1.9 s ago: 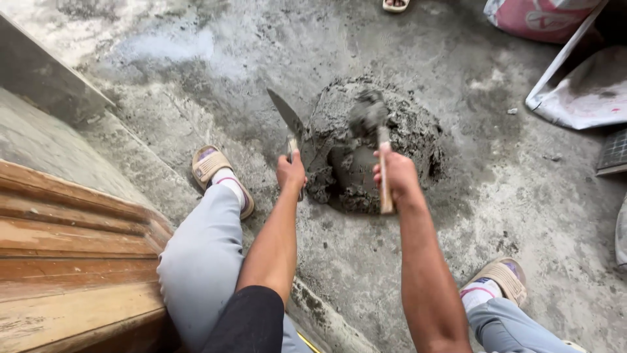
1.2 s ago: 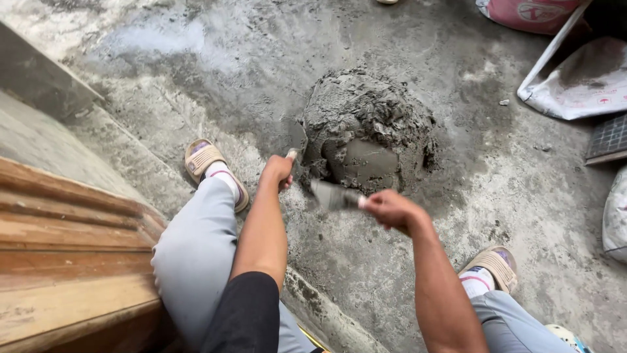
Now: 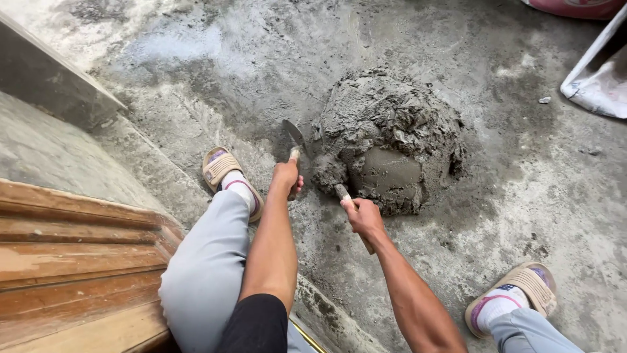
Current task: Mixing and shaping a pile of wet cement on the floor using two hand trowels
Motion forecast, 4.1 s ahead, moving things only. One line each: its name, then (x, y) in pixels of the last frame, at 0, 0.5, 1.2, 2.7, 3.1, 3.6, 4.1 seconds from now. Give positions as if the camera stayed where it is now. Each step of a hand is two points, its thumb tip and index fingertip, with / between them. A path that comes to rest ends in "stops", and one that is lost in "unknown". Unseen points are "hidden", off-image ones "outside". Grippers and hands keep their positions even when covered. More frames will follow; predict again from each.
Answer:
small trowel with light wooden handle: (340, 190) (371, 138) (384, 147) (337, 173) (371, 126) (397, 133) (404, 71)
left hand: (291, 161)/(296, 173) (296, 166)/(302, 182) (292, 158)/(302, 172) (289, 157)/(299, 172) (292, 159)/(300, 171) (302, 172)/(306, 186) (305, 170)/(310, 180)
right hand: (343, 206)/(345, 213) (377, 153)/(370, 163) (393, 157)/(383, 167) (335, 187)/(337, 195) (374, 142)/(362, 148) (392, 143)/(384, 149) (408, 73)/(394, 75)

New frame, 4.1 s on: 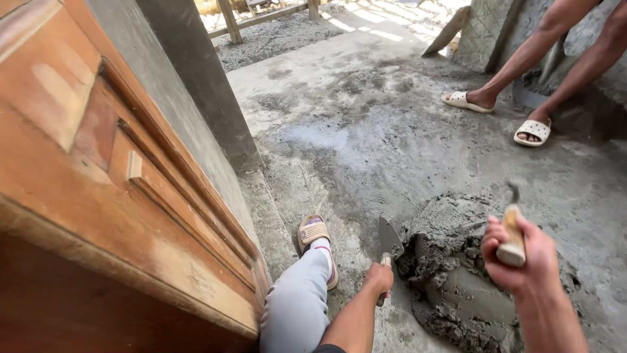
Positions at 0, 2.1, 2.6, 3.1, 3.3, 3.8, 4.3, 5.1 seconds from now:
large pointed trowel with dark handle: (388, 251) (392, 255) (393, 253) (391, 260) (389, 269) (403, 268) (396, 257) (397, 266)
small trowel with light wooden handle: (512, 214) hidden hidden outside outside outside outside (547, 299)
left hand: (386, 267)/(387, 278) (389, 273)/(380, 279) (391, 270)/(382, 275) (390, 274)/(382, 279) (387, 279)/(377, 284) (401, 282)/(390, 285) (400, 272)/(385, 272) (399, 284)/(383, 285)

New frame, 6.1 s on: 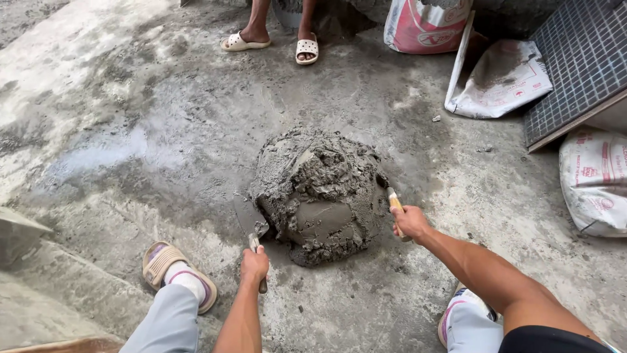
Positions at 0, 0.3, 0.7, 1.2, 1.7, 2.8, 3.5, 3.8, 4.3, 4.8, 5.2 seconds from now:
large pointed trowel with dark handle: (253, 231) (253, 231) (255, 235) (254, 233) (255, 223) (251, 230) (262, 174) (298, 168) (217, 190) (238, 209) (243, 202)
small trowel with light wooden handle: (392, 196) (392, 188) (371, 153) (348, 190) (402, 168) (405, 191) (406, 193) (402, 192) stops
left hand: (264, 246)/(256, 257) (262, 246)/(256, 256) (266, 249)/(259, 258) (260, 246)/(256, 255) (262, 240)/(257, 248) (266, 240)/(267, 244) (284, 210)/(265, 196) (299, 214)/(288, 196) (232, 209)/(238, 215) (244, 218)/(251, 223) (246, 212)/(252, 215)
right hand: (393, 210)/(395, 214) (396, 204)/(398, 204) (382, 178)/(380, 168) (371, 218)/(363, 191) (408, 184)/(406, 194) (409, 208)/(415, 212) (408, 214)/(414, 224) (404, 216)/(409, 225) (408, 218)/(413, 226) (399, 219)/(408, 225) (402, 218)/(410, 224)

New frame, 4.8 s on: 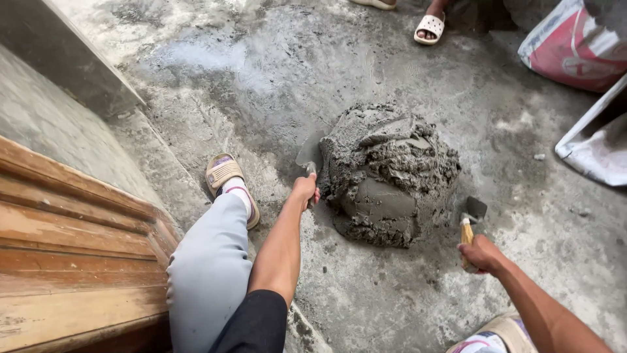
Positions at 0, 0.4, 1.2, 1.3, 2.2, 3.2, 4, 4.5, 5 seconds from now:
large pointed trowel with dark handle: (310, 165) (321, 160) (360, 151) (329, 128) (327, 208) (398, 153) (307, 196) (320, 193) (344, 165)
small trowel with light wooden handle: (467, 223) (472, 225) (472, 229) (474, 228) (469, 231) (463, 233) stops
left hand: (311, 175)/(314, 183) (320, 171)/(323, 176) (363, 171)/(350, 149) (348, 172)/(331, 161) (334, 225)/(339, 227) (397, 196)/(383, 177) (315, 218)/(319, 219) (324, 211)/(329, 211) (347, 193)/(344, 189)
right hand: (460, 251)/(465, 261) (463, 251)/(468, 261) (470, 253)/(473, 259) (473, 252)/(476, 258) (463, 254)/(468, 264) (456, 253)/(471, 252) (460, 257)/(468, 259) (461, 262)/(467, 263) (456, 261)/(466, 259)

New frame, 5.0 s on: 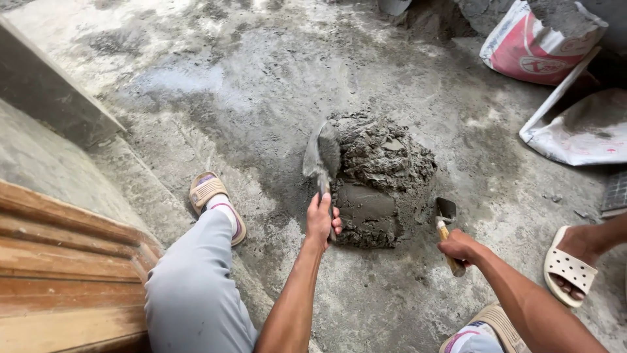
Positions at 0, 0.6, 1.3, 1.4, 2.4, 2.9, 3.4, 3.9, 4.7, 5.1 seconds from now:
large pointed trowel with dark handle: (320, 167) (376, 155) (338, 188) (329, 226) (317, 236) (335, 218) (354, 186) (317, 250) (309, 223) (312, 218)
small trowel with light wooden handle: (442, 225) (444, 225) (465, 237) (460, 253) (417, 250) (415, 217) (423, 165) (405, 243) (383, 249) (392, 236)
left hand: (325, 193)/(323, 190) (364, 195)/(358, 172) (317, 178)/(309, 170) (306, 199)/(310, 194) (288, 225)/(294, 216) (302, 213)/(303, 201) (332, 185)/(319, 186) (301, 240)/(296, 224) (292, 208)/(290, 195) (295, 210)/(291, 194)
right hand: (441, 250)/(451, 247) (443, 247)/(451, 248) (473, 260)/(481, 258) (488, 275)/(485, 270) (437, 257)/(439, 252) (434, 233)/(437, 228) (430, 175)/(426, 187) (419, 252)/(428, 255) (395, 256)/(409, 260) (405, 245)/(418, 249)

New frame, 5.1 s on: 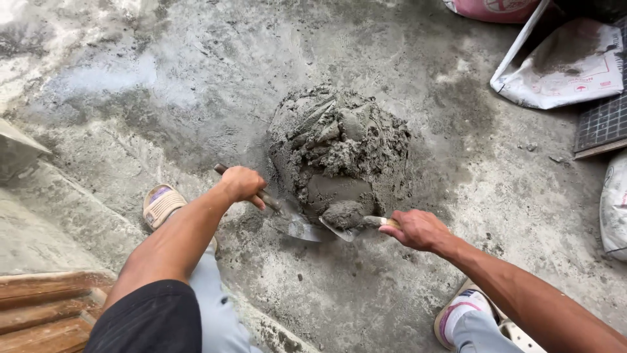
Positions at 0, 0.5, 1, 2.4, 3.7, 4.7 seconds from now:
large pointed trowel with dark handle: (282, 213) (314, 169) (306, 159) (320, 106) (309, 120) (311, 125)
small trowel with light wooden handle: (368, 222) (385, 144) (368, 165) (371, 158) (379, 149) (364, 165)
left hand: (261, 209)/(254, 191) (283, 176)/(264, 172) (284, 167)/(263, 158) (308, 153)/(292, 152) (290, 167)/(277, 163) (291, 166)/(280, 167)
right hand: (383, 230)/(397, 230) (403, 147)/(393, 172) (382, 172)/(384, 192) (383, 163)/(383, 190) (394, 155)/(394, 182) (380, 172)/(384, 193)

